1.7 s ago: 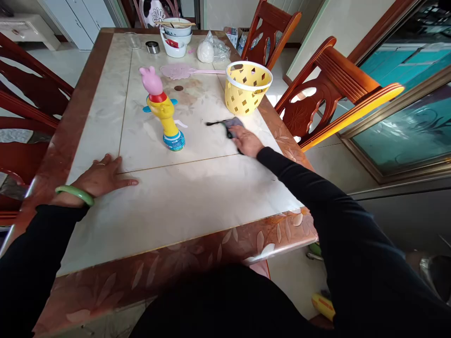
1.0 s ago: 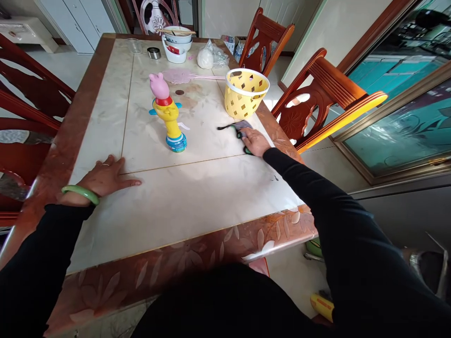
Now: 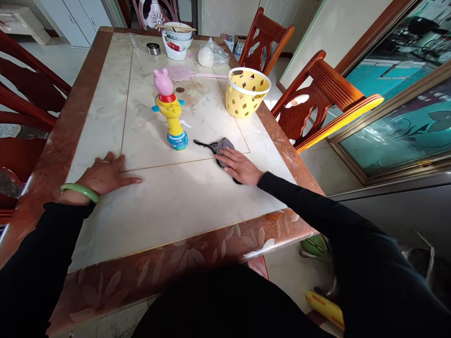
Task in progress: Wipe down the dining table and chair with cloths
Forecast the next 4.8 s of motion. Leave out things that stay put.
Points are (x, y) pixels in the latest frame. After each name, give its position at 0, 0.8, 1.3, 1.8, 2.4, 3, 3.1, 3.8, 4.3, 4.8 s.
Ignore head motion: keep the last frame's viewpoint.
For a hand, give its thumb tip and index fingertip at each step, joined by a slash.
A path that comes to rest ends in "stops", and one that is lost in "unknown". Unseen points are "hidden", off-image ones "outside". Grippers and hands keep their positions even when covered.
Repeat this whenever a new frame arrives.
dark grey cloth: (223, 148) (209, 115) (216, 135) (208, 130) (195, 126) (284, 147) stops
yellow plastic basket: (247, 92) (247, 92) (247, 92) (247, 92) (247, 92) (247, 92) (247, 92) (247, 95) outside hidden
right hand: (224, 166)/(217, 156) (202, 123)/(201, 117) (214, 147)/(211, 133) (205, 138)/(203, 128) (193, 134)/(188, 127) (278, 157)/(276, 147) stops

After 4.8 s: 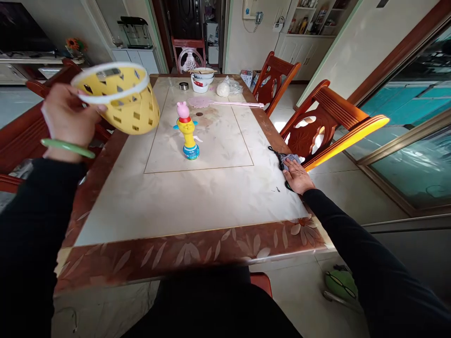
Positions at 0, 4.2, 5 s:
dark grey cloth: (290, 161) (295, 212) (214, 183)
right hand: (283, 170)/(282, 162) (288, 231)/(289, 211) (201, 214)/(206, 191)

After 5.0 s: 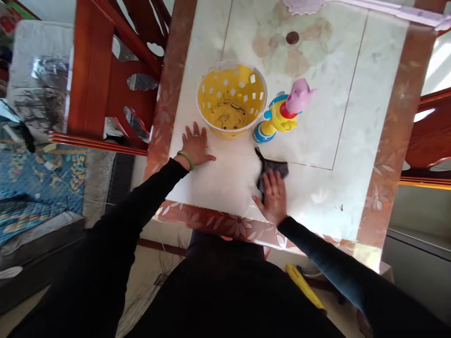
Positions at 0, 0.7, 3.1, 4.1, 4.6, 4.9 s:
dark grey cloth: (273, 172) (178, 184) (225, 54) stops
red wooden chair: (144, 26) (144, 26) hidden outside outside outside
right hand: (251, 198)/(261, 177) (162, 201)/(169, 184) (205, 50)/(222, 54) (211, 44)/(228, 52) stops

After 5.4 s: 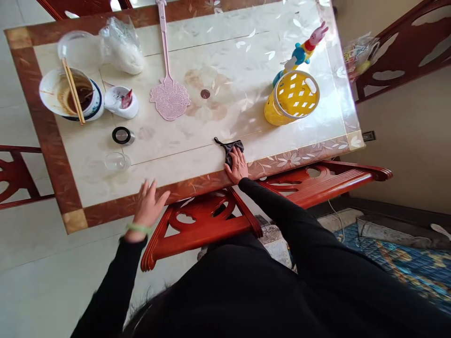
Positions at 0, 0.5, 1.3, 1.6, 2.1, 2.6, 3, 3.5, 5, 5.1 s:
dark grey cloth: (233, 148) (243, 105) (251, 108) (247, 94) (245, 97) (261, 128) (250, 137) (186, 150) (178, 135) (165, 124)
left hand: (170, 195)/(162, 186) (171, 164)/(158, 150) (172, 163)/(159, 150) (171, 164)/(159, 151) (170, 163)/(158, 151) (169, 161)/(158, 149) (171, 163)/(160, 151) (174, 164)/(165, 150) (132, 172)/(124, 154) (132, 171)/(124, 153)
right hand: (225, 166)/(228, 153) (234, 117)/(238, 108) (243, 116)/(249, 107) (241, 105)/(244, 97) (238, 108)/(240, 98) (254, 140)/(258, 129) (239, 146)/(246, 137) (181, 163)/(185, 150) (166, 147)/(173, 136) (157, 138)/(162, 126)

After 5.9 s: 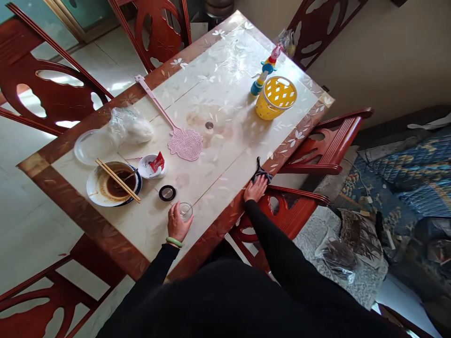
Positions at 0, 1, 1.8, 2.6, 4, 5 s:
dark grey cloth: (261, 176) (262, 174) (262, 175) (263, 174) (128, 248) (150, 204)
pink fly swatter: (178, 134) (178, 134) (178, 136) hidden (78, 320) (128, 267)
clear drinking glass: (185, 211) (208, 182) stops
left hand: (191, 213)/(180, 200) (211, 184)/(201, 166) (169, 118)/(173, 121) unknown
right hand: (252, 181)/(260, 175) (250, 177)/(258, 172) (250, 177)/(258, 173) (252, 177)/(260, 172) (141, 253)/(133, 256) (154, 216)/(147, 205)

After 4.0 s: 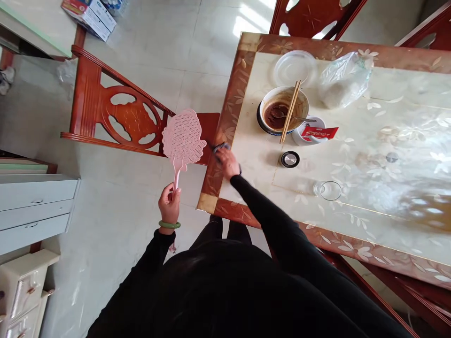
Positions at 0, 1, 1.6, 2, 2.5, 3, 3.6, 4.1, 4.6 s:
dark grey cloth: (221, 148) (260, 142) (200, 205) (294, 207) (241, 157) (246, 201) (274, 194) (205, 196) (141, 246)
pink fly swatter: (182, 150) (210, 158) (200, 156) (223, 168) (209, 172) (222, 169) (172, 200) (171, 207) (87, 237)
left hand: (179, 188)/(176, 185) (198, 188)/(199, 182) (192, 189)/(191, 182) (209, 197)/(208, 190) (202, 206)/(199, 199) (212, 205)/(208, 196) (175, 230)/(171, 224) (170, 241)/(170, 234) (102, 268)/(104, 260)
right hand: (222, 161)/(216, 156) (251, 152)/(256, 139) (206, 211)/(199, 213) (287, 215)/(283, 208) (229, 173)/(232, 163) (254, 215)/(244, 208) (270, 209)/(267, 198) (210, 207)/(202, 206) (124, 244)/(135, 242)

